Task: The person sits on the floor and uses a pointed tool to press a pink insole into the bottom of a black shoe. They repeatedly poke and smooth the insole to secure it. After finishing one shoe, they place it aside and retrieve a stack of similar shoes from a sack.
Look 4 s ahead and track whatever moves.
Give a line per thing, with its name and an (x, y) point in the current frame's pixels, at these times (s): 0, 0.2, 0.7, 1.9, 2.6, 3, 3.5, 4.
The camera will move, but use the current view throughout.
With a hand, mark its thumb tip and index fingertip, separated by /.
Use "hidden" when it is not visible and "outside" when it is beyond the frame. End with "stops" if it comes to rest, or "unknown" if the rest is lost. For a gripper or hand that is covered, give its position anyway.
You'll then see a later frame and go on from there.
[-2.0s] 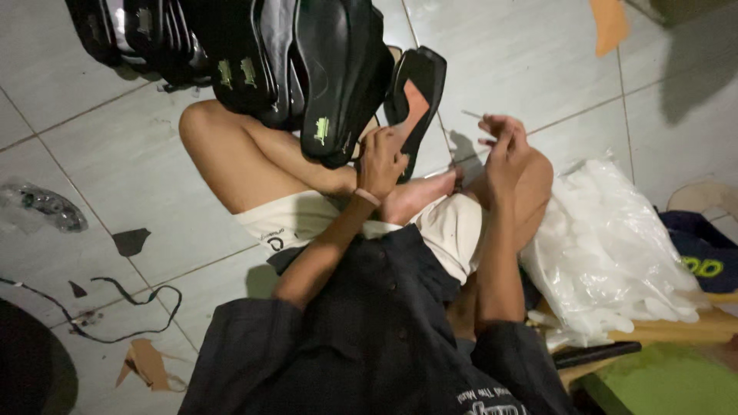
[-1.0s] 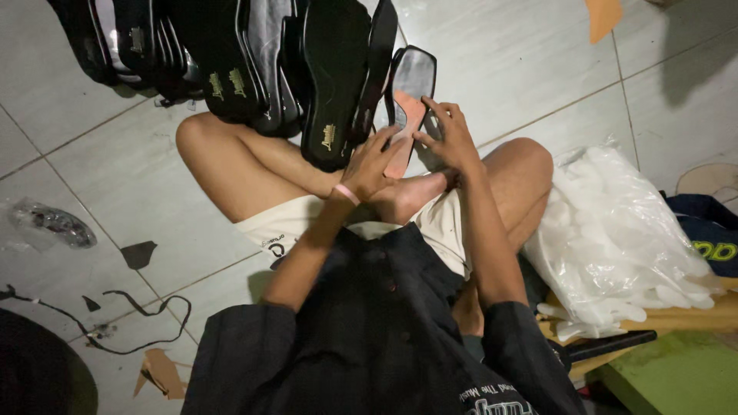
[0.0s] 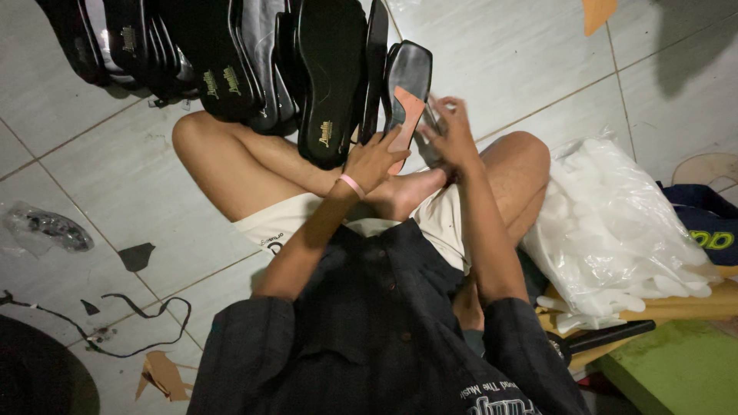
pink insole-shaped template: (406, 124) (406, 124) (403, 123) (294, 79) (431, 100) (431, 118) stops
thin pointed tool: (436, 113) (440, 104) (412, 125) (455, 115) hidden hidden hidden hidden
black insole with logo: (405, 99) (405, 99) (405, 99) (298, 81) (306, 77) stops
left hand: (388, 171)/(411, 152) (384, 177)/(409, 153) (390, 169)/(403, 156) (291, 135)/(288, 129) (412, 100)/(415, 93) (419, 153)/(414, 136) (406, 170)/(432, 137) (409, 167)/(436, 147)
right hand: (423, 117)/(429, 86) (458, 91)/(447, 91) (416, 123)/(411, 119) (477, 95)/(463, 101) (420, 111)/(421, 105) (451, 95)/(453, 84) (428, 117)/(448, 75) (430, 121)/(448, 81)

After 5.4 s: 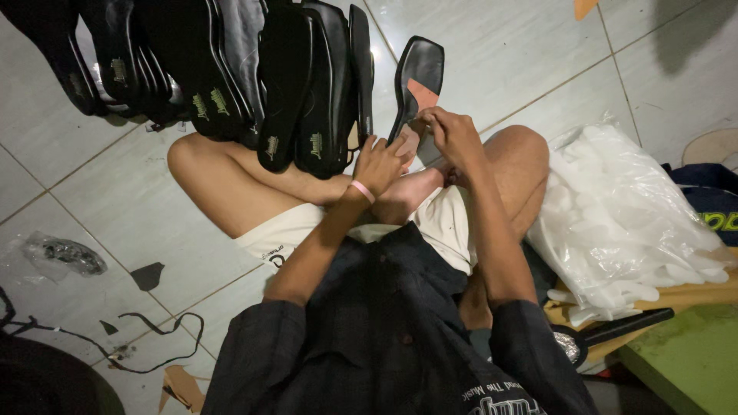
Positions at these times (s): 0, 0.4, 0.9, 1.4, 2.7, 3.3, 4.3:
pink insole-shaped template: (416, 118) (414, 116) (409, 98) (380, 81) (412, 115) (412, 115) (412, 106)
thin pointed tool: (424, 124) (438, 114) (457, 100) (469, 107) hidden (434, 105) (429, 80)
black insole with logo: (415, 96) (415, 96) (418, 85) (294, 59) stops
left hand: (405, 169)/(411, 154) (404, 166)/(410, 153) (404, 128)/(397, 117) (368, 120)/(361, 117) (403, 165)/(421, 133) (402, 153)/(424, 132) (420, 136)/(418, 122)
right hand: (430, 115)/(421, 111) (433, 101)/(423, 96) (489, 97)/(475, 96) (491, 86)/(474, 91) (425, 106)/(423, 76) (443, 87)/(433, 88) (444, 74)/(433, 72)

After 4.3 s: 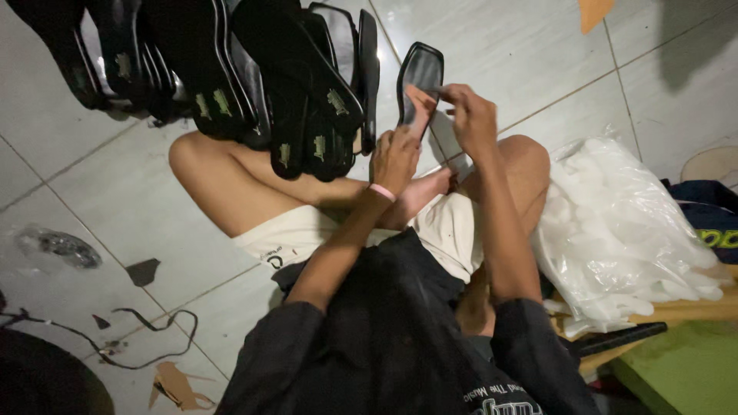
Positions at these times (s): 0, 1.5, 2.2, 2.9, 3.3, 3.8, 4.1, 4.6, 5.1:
pink insole-shaped template: (419, 116) (418, 124) (421, 128) (422, 127) (421, 127) (420, 125) (418, 124) (417, 114) (276, 70)
thin pointed tool: (437, 92) hidden hidden hidden (458, 106) (426, 138) (440, 129) (467, 113) (467, 110)
black insole with logo: hidden (422, 103) (422, 103) (422, 103) (422, 103) (422, 103) (422, 103) (416, 87) (253, 63)
left hand: (425, 146)/(424, 133) (407, 175)/(424, 126) (408, 179)/(431, 139) (405, 177)/(428, 155) (409, 171)/(427, 154) (405, 173)/(422, 154) (406, 165)/(416, 156) (418, 144)/(419, 132) (257, 94)/(251, 91)
right hand: (453, 88)/(441, 85) (421, 124)/(428, 83) (422, 127)/(435, 89) (423, 125)/(433, 91) (471, 87)/(462, 82) (426, 120)/(418, 116) (433, 115)/(425, 111) (496, 106)/(481, 101) (498, 100)/(483, 97)

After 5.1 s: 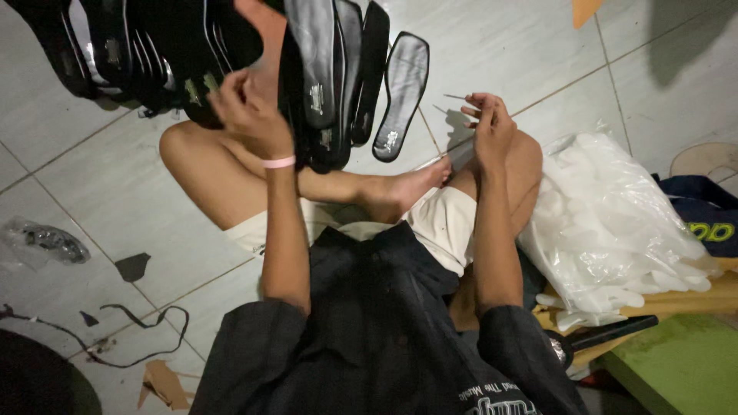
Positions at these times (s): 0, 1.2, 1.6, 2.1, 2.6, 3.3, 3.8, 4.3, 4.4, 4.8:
pink insole-shaped template: (265, 52) (406, 114) (406, 114) (406, 114) (406, 114) (405, 111) (404, 114) (404, 112) (406, 114) (301, 49)
thin pointed tool: (459, 98) hidden hidden hidden hidden (410, 121) (438, 112) (466, 102) (460, 101) (455, 123)
black insole with logo: (242, 46) (256, 60) (256, 60) (256, 60) (256, 60) (256, 60) (256, 60) (256, 60) (256, 60) hidden
black insole with logo: (401, 96) (401, 96) (401, 96) (401, 96) (401, 96) (401, 96) (401, 96) (404, 89) (403, 92) (288, 53)
left hand: (246, 77)/(240, 73) (394, 159)/(413, 111) (397, 151)/(423, 121) (394, 161)/(420, 136) (394, 160)/(419, 137) (399, 147)/(412, 132) (398, 146)/(411, 132) (410, 139)/(406, 133) (411, 143)/(398, 117) (305, 107)/(276, 84)
right hand: (490, 87)/(474, 85) (407, 106)/(414, 67) (405, 109)/(416, 71) (405, 109)/(414, 72) (407, 107)/(414, 73) (403, 101)/(393, 94) (395, 77)/(391, 74) (498, 86)/(481, 79) (496, 85)/(480, 79) (486, 91)/(467, 89)

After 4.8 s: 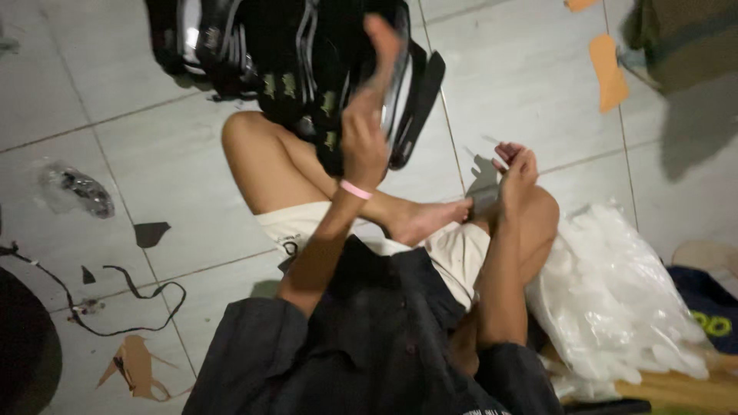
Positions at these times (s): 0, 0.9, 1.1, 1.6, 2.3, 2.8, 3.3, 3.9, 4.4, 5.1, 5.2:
pink insole-shaped template: (381, 63) outside outside (322, 84) (331, 103) stops
thin pointed tool: (498, 154) hidden hidden (394, 135) hidden hidden hidden hidden hidden hidden hidden
black insole with logo: (369, 63) outside outside outside hidden hidden hidden hidden hidden hidden hidden
left hand: (379, 106)/(361, 81) outside outside (314, 84)/(320, 108) (446, 223)/(436, 199) (525, 152)/(506, 146) unknown
right hand: (533, 131)/(515, 128) (262, 11)/(346, 36) (239, 2)/(298, 18) (395, 109)/(384, 103) (541, 271)/(552, 237) (614, 309)/(609, 297) unknown

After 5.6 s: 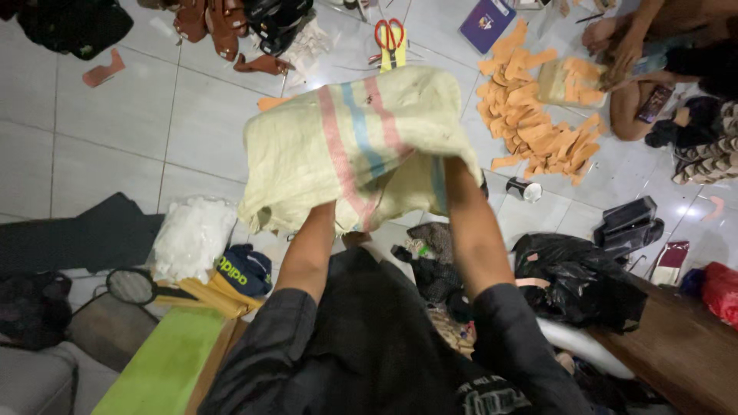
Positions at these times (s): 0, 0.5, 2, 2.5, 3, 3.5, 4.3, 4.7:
tied bundle of black insoles: hidden hidden hidden (352, 234) (299, 346) (60, 357) (60, 90) (130, 70)
left hand: (336, 123)/(339, 131) (339, 115)/(347, 120) (310, 140)/(313, 134) (300, 194)/(304, 183) (275, 289)/(284, 252) (77, 326)/(78, 290) (90, 108)/(105, 90) (167, 89)/(147, 54)
right hand: (417, 103)/(434, 96) (405, 99)/(421, 90) (401, 143)/(420, 123) (395, 199)/(429, 164) (384, 345)/(436, 313) (227, 293)/(260, 249) (183, 136)/(227, 128) (198, 102)/(221, 92)

